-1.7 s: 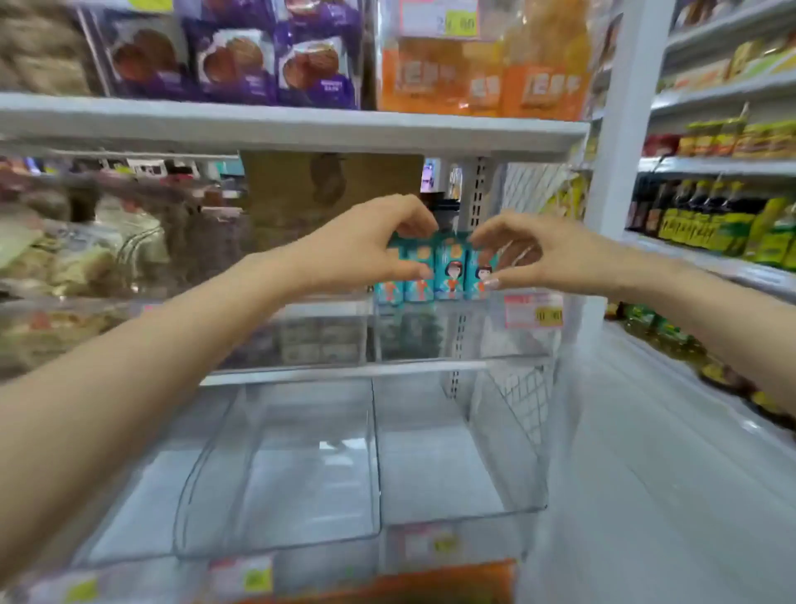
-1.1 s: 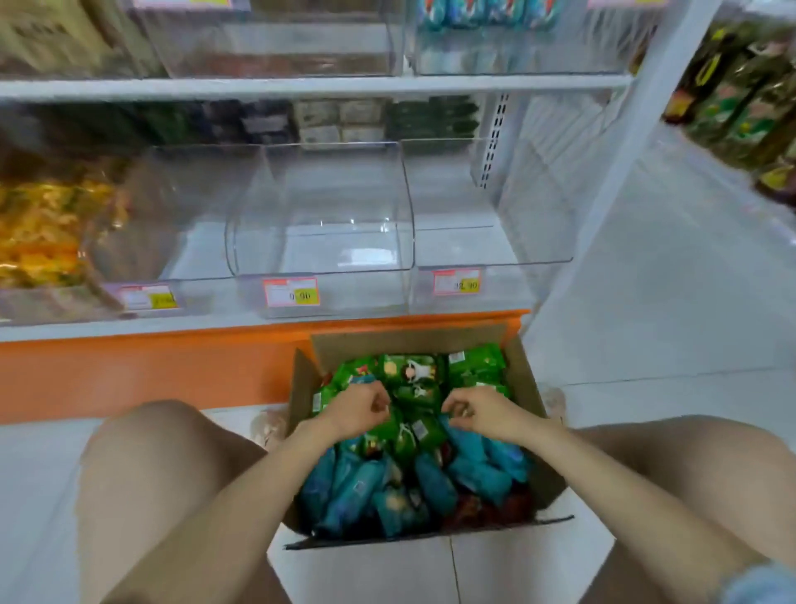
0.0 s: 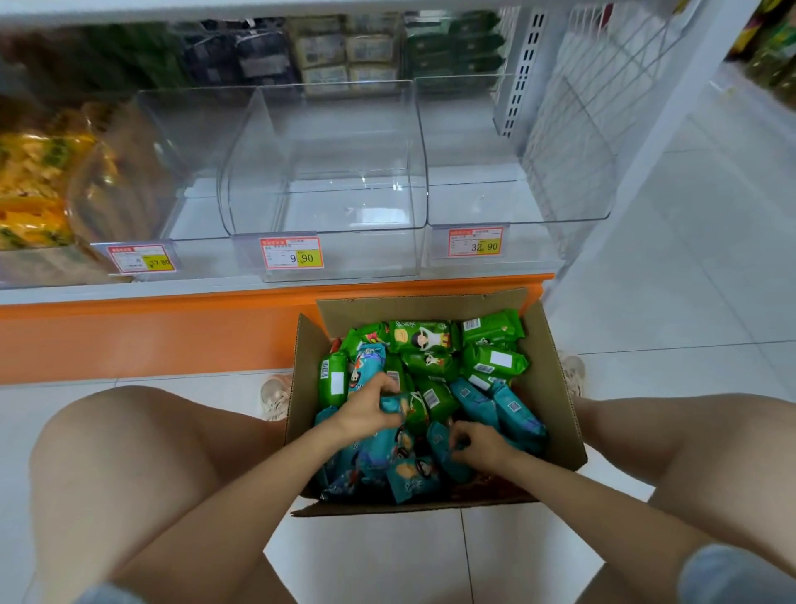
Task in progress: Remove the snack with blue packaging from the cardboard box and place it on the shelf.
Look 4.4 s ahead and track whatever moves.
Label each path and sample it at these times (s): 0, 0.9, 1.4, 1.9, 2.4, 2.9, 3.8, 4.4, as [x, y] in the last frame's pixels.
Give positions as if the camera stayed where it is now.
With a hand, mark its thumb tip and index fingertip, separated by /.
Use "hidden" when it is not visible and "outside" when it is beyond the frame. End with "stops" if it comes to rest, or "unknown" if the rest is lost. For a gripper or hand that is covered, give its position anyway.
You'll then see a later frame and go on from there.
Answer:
blue snack packet: [379, 442] [392, 436] [380, 445] [385, 460] [403, 382] outside outside outside
blue snack packet: [446, 451] [437, 432] [429, 448] [435, 453] [455, 374] outside outside outside
left hand: [401, 417]/[397, 394] [401, 448]/[392, 429] [400, 419]/[389, 400] [397, 454]/[392, 422] [417, 375]/[407, 341] outside outside outside
right hand: [450, 457]/[453, 447] [446, 454]/[443, 422] [433, 457]/[439, 426] [418, 440]/[429, 425] [449, 377]/[455, 341] outside outside outside

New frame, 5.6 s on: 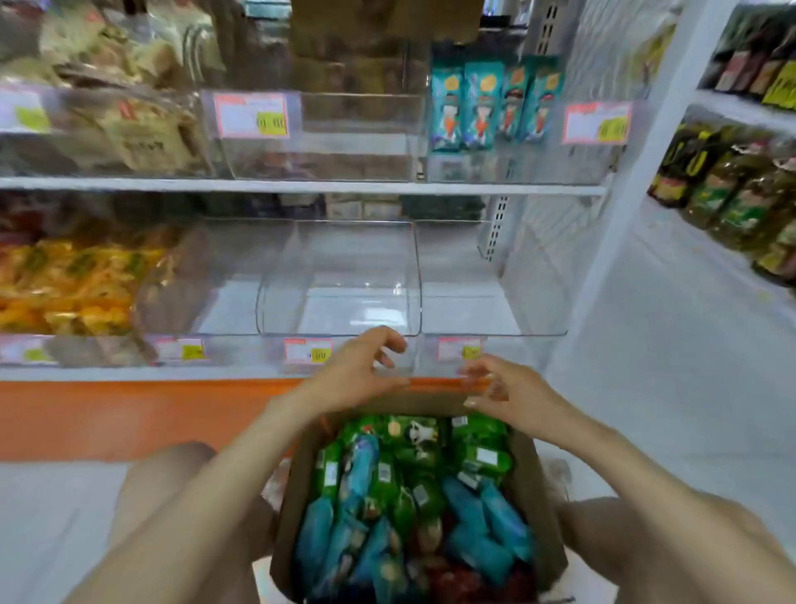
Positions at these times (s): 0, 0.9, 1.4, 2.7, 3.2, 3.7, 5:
blue snack packet: [359, 471] [384, 464] [420, 505] [461, 461] [550, 200] outside [493, 110]
blue snack packet: [391, 579] [391, 579] [391, 579] [424, 482] [474, 230] [487, 30] [451, 116]
left hand: [407, 380]/[405, 348] [377, 493]/[365, 460] [400, 514]/[397, 464] [428, 468]/[416, 450] [491, 222]/[455, 180] [512, 30]/outside [436, 196]/[434, 179]
right hand: [466, 405]/[460, 374] [430, 468]/[430, 457] [426, 504]/[427, 488] [443, 466]/[449, 442] [516, 203]/[521, 191] [544, 9]/outside [495, 244]/[487, 229]

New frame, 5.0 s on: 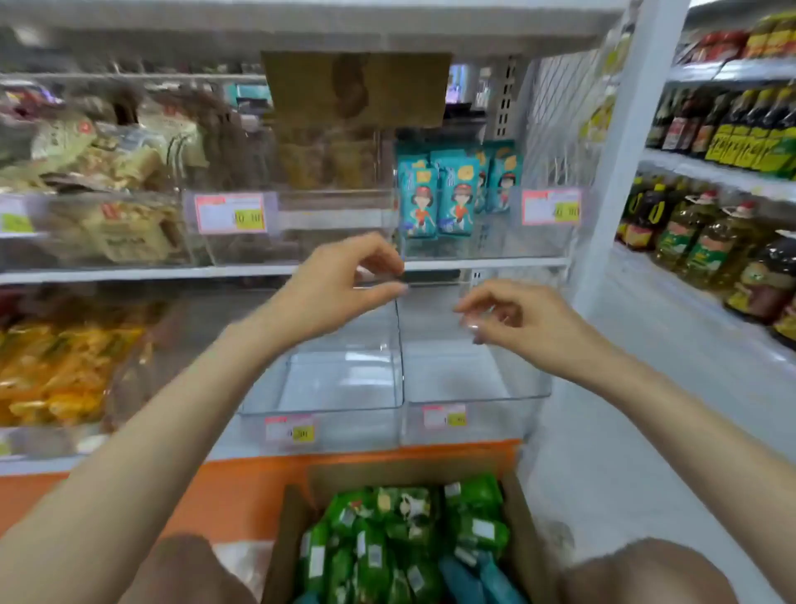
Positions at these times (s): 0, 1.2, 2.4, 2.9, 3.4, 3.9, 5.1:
blue snack packet: hidden outside outside [438, 544] [524, 215] [470, 199] [465, 242]
blue snack packet: hidden hidden hidden [365, 589] [424, 220] [423, 220] [423, 241]
left hand: [405, 287]/[403, 271] outside outside/[362, 599] [382, 583]/[374, 534] [441, 215]/[418, 168] [444, 187]/[444, 159] [356, 544]/[352, 533]
right hand: [466, 328]/[457, 315] outside [415, 603]/[422, 589] [433, 529]/[442, 509] [524, 206]/[541, 182] [462, 183]/[481, 155] [416, 547]/[412, 531]

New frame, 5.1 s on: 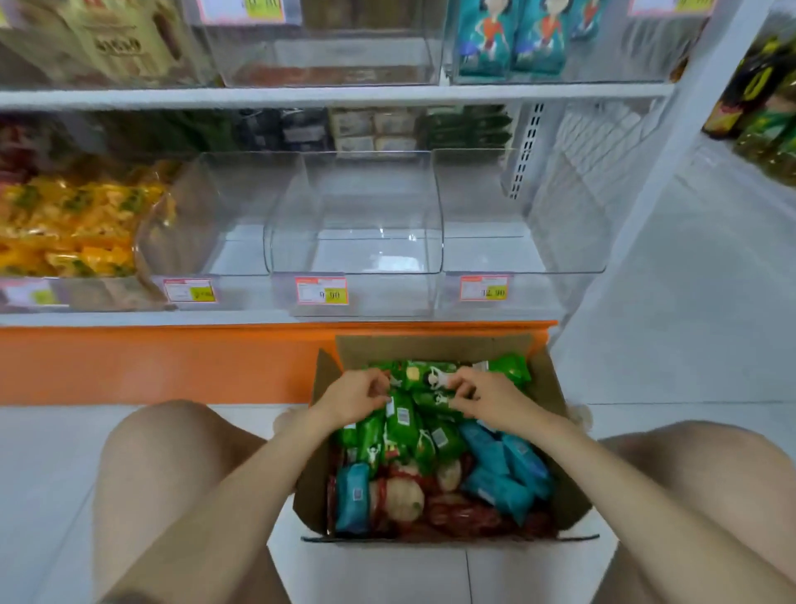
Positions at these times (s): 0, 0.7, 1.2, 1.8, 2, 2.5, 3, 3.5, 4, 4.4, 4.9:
blue snack packet: [353, 497] [361, 506] [435, 434] [494, 417] [532, 419] [559, 391] [541, 409] [530, 415] [525, 417] [546, 328] outside
blue snack packet: [485, 448] [485, 448] [485, 448] [485, 448] [485, 448] [490, 448] [462, 478] [454, 486] [464, 432] [482, 329] outside
left hand: [388, 398]/[384, 389] [374, 487]/[361, 445] [410, 435]/[421, 390] [447, 412]/[451, 395] [462, 447]/[462, 434] [499, 465]/[497, 439] [462, 495]/[455, 484] [478, 480]/[444, 436] [473, 422]/[465, 395] [489, 333]/[481, 297] outside
right hand: [448, 401]/[443, 389] [444, 441]/[440, 434] [435, 441]/[432, 411] [474, 422]/[475, 408] [504, 419]/[511, 409] [520, 393]/[529, 379] [508, 407]/[517, 389] [503, 419]/[513, 396] [501, 404]/[512, 379] [527, 321]/[530, 287] outside

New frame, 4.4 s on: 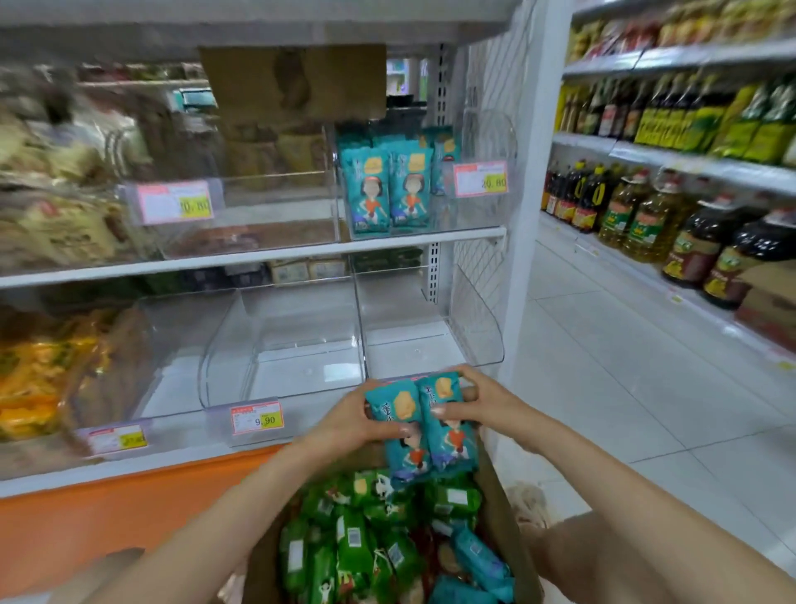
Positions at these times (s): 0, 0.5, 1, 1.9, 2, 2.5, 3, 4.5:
blue snack packet: [446, 423] [483, 112] [471, 129] [456, 176] stops
blue snack packet: [400, 431] [414, 99] [431, 115] [419, 134] hidden hidden hidden hidden
blue snack packet: [481, 562] [481, 562] [481, 562] [481, 562] [481, 562] [481, 562] [484, 559] [491, 509]
blue snack packet: [460, 592] [460, 592] [460, 592] [460, 592] [460, 592] [460, 592] [460, 592] outside
left hand: [405, 434]/[396, 402] [429, 92]/[407, 64] [444, 104]/[425, 90] [425, 126]/[421, 113] [423, 136]/[422, 119] [423, 462]/[419, 442] [485, 547]/[463, 520] [473, 591]/[473, 580]
right hand: [435, 418]/[436, 386] [465, 92]/[495, 43] [458, 122]/[461, 79] [434, 119]/[432, 111] [434, 143]/[429, 135] [467, 466]/[460, 453] [477, 493]/[473, 484] [468, 504]/[480, 485]

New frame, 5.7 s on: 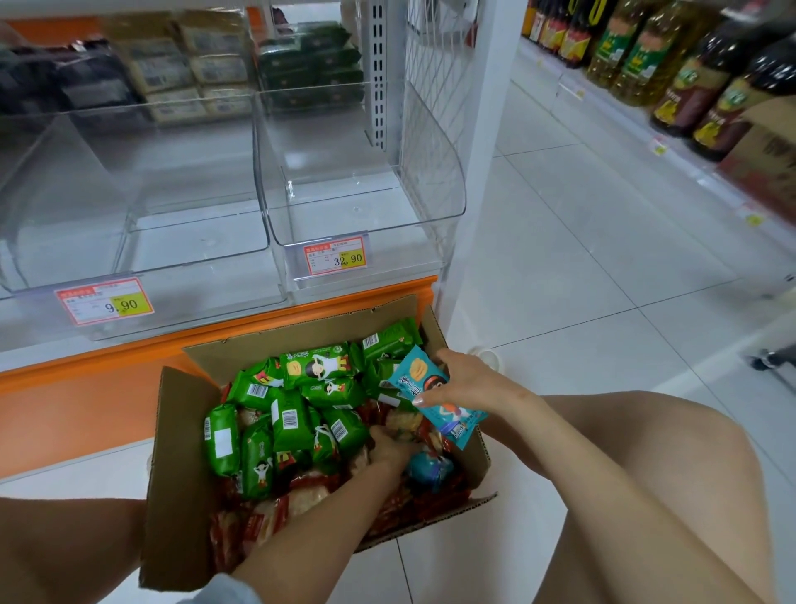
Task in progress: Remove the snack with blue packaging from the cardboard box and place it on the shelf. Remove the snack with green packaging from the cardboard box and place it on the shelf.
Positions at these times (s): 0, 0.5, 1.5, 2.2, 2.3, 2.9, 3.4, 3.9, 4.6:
blue snack packet: [437, 396] [425, 395] hidden outside outside outside hidden hidden hidden
blue snack packet: [428, 468] [395, 428] outside outside outside outside outside outside outside
left hand: [427, 442]/[389, 434] [393, 418]/[381, 388] outside outside outside outside outside outside [281, 398]/[275, 382]
right hand: [413, 400]/[426, 370] [397, 384]/[412, 354] outside outside outside outside outside outside [334, 371]/[325, 364]

